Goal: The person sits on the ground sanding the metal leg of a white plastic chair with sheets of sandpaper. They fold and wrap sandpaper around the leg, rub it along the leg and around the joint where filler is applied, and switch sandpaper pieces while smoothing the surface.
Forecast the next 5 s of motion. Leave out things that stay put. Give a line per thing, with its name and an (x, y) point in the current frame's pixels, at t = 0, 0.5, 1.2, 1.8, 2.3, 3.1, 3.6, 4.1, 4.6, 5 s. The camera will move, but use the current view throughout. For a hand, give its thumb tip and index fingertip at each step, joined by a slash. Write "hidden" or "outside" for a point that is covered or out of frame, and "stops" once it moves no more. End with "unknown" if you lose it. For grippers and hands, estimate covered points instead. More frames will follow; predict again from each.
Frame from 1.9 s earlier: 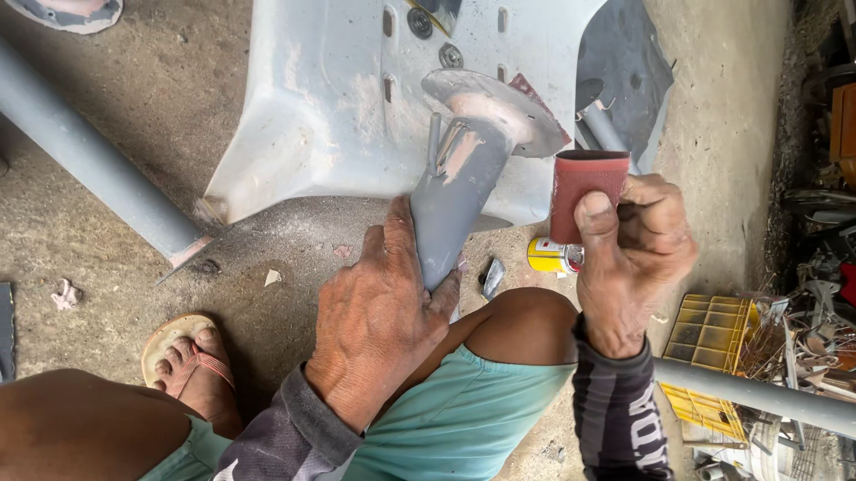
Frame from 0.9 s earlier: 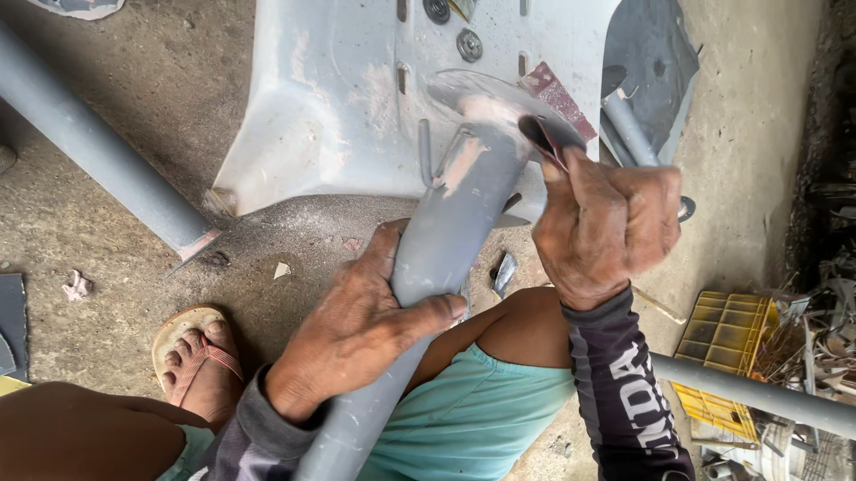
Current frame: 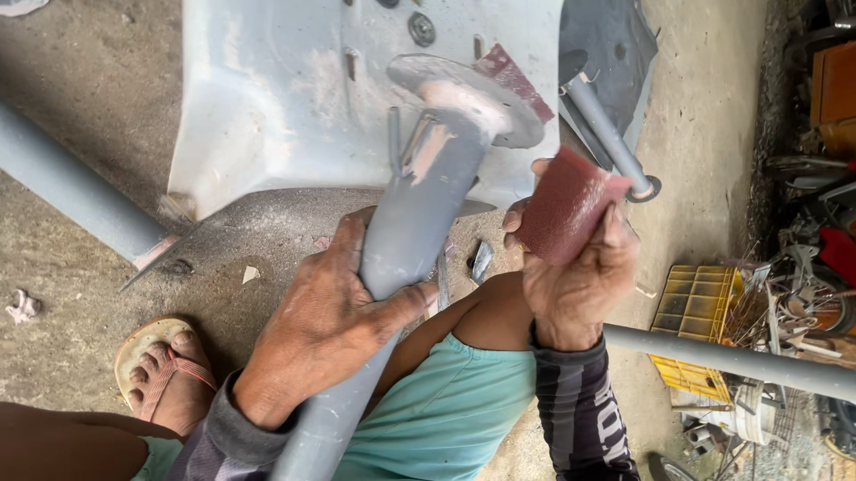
grey metal pipe leg with flange and hooks: (399, 254) (364, 301) (364, 301) (364, 301) (364, 301) (364, 301) (364, 301) (366, 295) (404, 311) (389, 312)
folded red sandpaper: (568, 204) (566, 223) (462, 347) (456, 358) (432, 349) (502, 353) (470, 313) (530, 264) (510, 251) (487, 251)
left hand: (418, 302)/(382, 231) (399, 442)/(403, 416) (478, 402)/(454, 320) (451, 389)/(433, 349) (438, 377)/(425, 355) (480, 389)/(472, 372) (470, 358)/(451, 342) (399, 333)/(337, 255) (417, 358)/(359, 275) (399, 365)/(329, 300)
right hand: (638, 210)/(577, 159) (570, 226)/(593, 197) (465, 377)/(470, 355) (475, 404)/(481, 326) (449, 355)/(462, 335) (507, 371)/(483, 351) (465, 318)/(451, 310) (536, 266)/(518, 244) (511, 243)/(510, 221) (504, 242)/(492, 225)

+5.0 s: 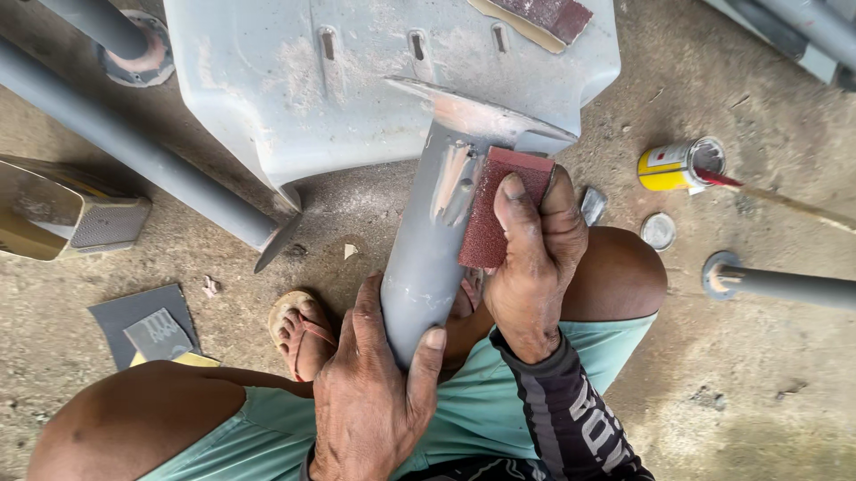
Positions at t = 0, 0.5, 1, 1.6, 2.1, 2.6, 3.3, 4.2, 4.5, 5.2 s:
grey metal pipe leg with flange and hooks: (420, 281) (408, 289) (405, 292) (406, 290) (409, 289) (407, 290) (410, 290) (412, 289) (412, 288) (420, 293)
folded red sandpaper: (506, 208) (495, 225) (487, 202) (487, 206) (508, 193) (488, 228) (504, 199) (504, 211) (508, 204) (571, 258)
left hand: (437, 331)/(366, 273) (430, 341)/(372, 265) (425, 338)/(372, 263) (425, 332)/(373, 262) (425, 331)/(375, 265) (426, 333)/(375, 265) (424, 332)/(375, 265) (430, 332)/(373, 262) (429, 333)/(378, 264) (437, 332)/(388, 260)
right hand: (523, 196)/(511, 177) (497, 198)/(484, 200) (501, 179)/(490, 174) (489, 181)/(484, 179) (493, 183)/(488, 179) (489, 185)/(484, 170) (492, 187)/(489, 183) (497, 179)/(494, 171) (494, 180)/(497, 168) (536, 233)/(559, 216)

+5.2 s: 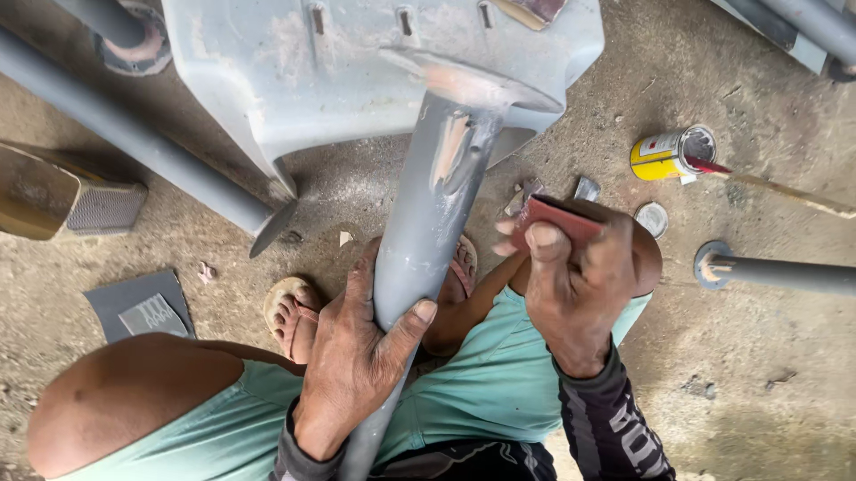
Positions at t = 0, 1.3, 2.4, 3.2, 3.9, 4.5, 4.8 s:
grey metal pipe leg with flange and hooks: (411, 267) (415, 264) (423, 248) (408, 264) (407, 270) (404, 271) (399, 272)
folded red sandpaper: (555, 224) (508, 173) (483, 180) (494, 190) (501, 167) (490, 186) (484, 191)
left hand: (427, 303)/(380, 236) (431, 308)/(395, 233) (432, 293)/(405, 222) (423, 307)/(383, 240) (421, 308)/(372, 245) stops
right hand: (521, 201)/(544, 184) (507, 198)/(488, 190) (532, 214)/(497, 190) (525, 177)/(526, 193) (501, 166)/(501, 166) (499, 174)/(494, 175) (492, 177)/(490, 177)

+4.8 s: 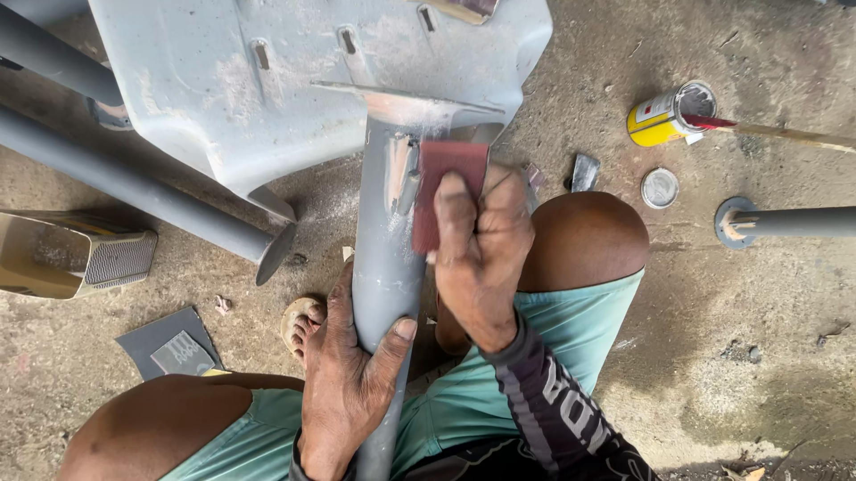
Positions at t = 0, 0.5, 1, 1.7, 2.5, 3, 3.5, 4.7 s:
grey metal pipe leg with flange and hooks: (387, 283) (387, 279) (389, 283) (393, 279) (419, 272) (418, 271) (407, 274) (386, 284)
folded red sandpaper: (448, 194) (448, 199) (475, 167) (457, 142) (479, 148) (448, 142) (432, 141) (458, 172)
left hand: (407, 317)/(356, 262) (409, 317)/(358, 263) (408, 318)/(352, 260) (409, 318)/(358, 261) (433, 314)/(373, 253) (430, 311)/(373, 248) (420, 313)/(368, 258) (408, 327)/(357, 270)
right hand: (452, 179)/(454, 178) (452, 186)/(454, 182) (471, 172)/(478, 171) (463, 154)/(475, 130) (525, 155)/(498, 118) (532, 150)/(495, 120) (499, 165)/(481, 140) (447, 183)/(467, 191)

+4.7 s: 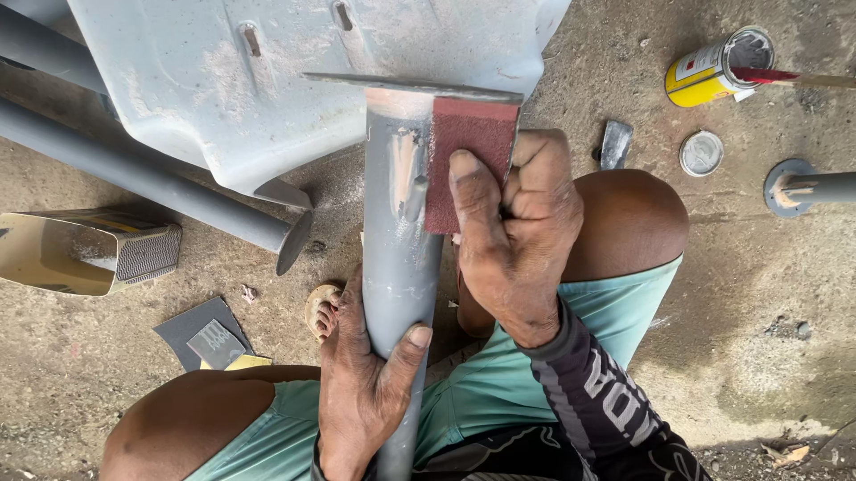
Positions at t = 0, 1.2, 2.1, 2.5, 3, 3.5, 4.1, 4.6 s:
folded red sandpaper: (469, 160) (465, 165) (466, 183) (470, 169) (488, 194) (480, 207) (471, 223) (407, 236)
right hand: (457, 173)/(480, 181) (453, 175)/(466, 179) (451, 182)/(464, 175) (463, 178)/(483, 181) (491, 207)/(495, 139) (504, 287)/(451, 258) (478, 233)/(464, 241) (452, 244)/(415, 237)

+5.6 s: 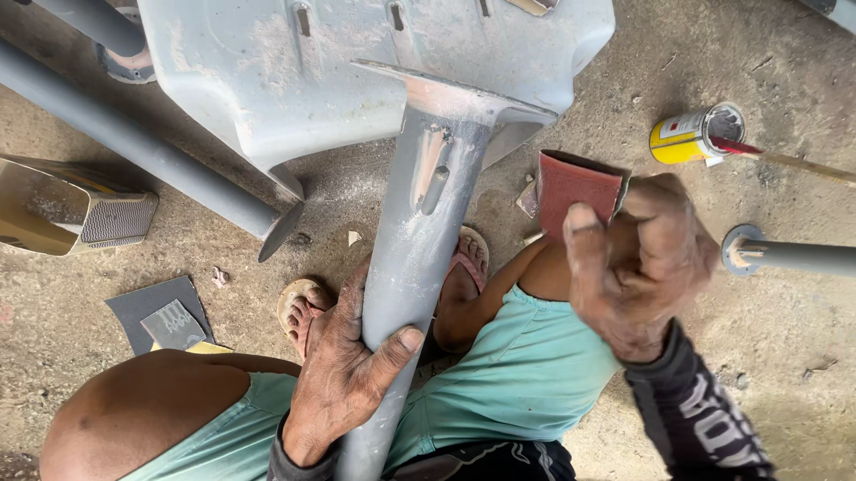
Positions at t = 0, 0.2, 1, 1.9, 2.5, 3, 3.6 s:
folded red sandpaper: (578, 195) (540, 216) (475, 224) (478, 226) (481, 229) (495, 193) (495, 200)
right hand: (562, 187)/(586, 171) (550, 191)/(556, 188) (485, 195)/(484, 203) (492, 186)/(483, 197) (490, 198)/(485, 205) (495, 193)/(490, 195) (503, 187)/(510, 218)

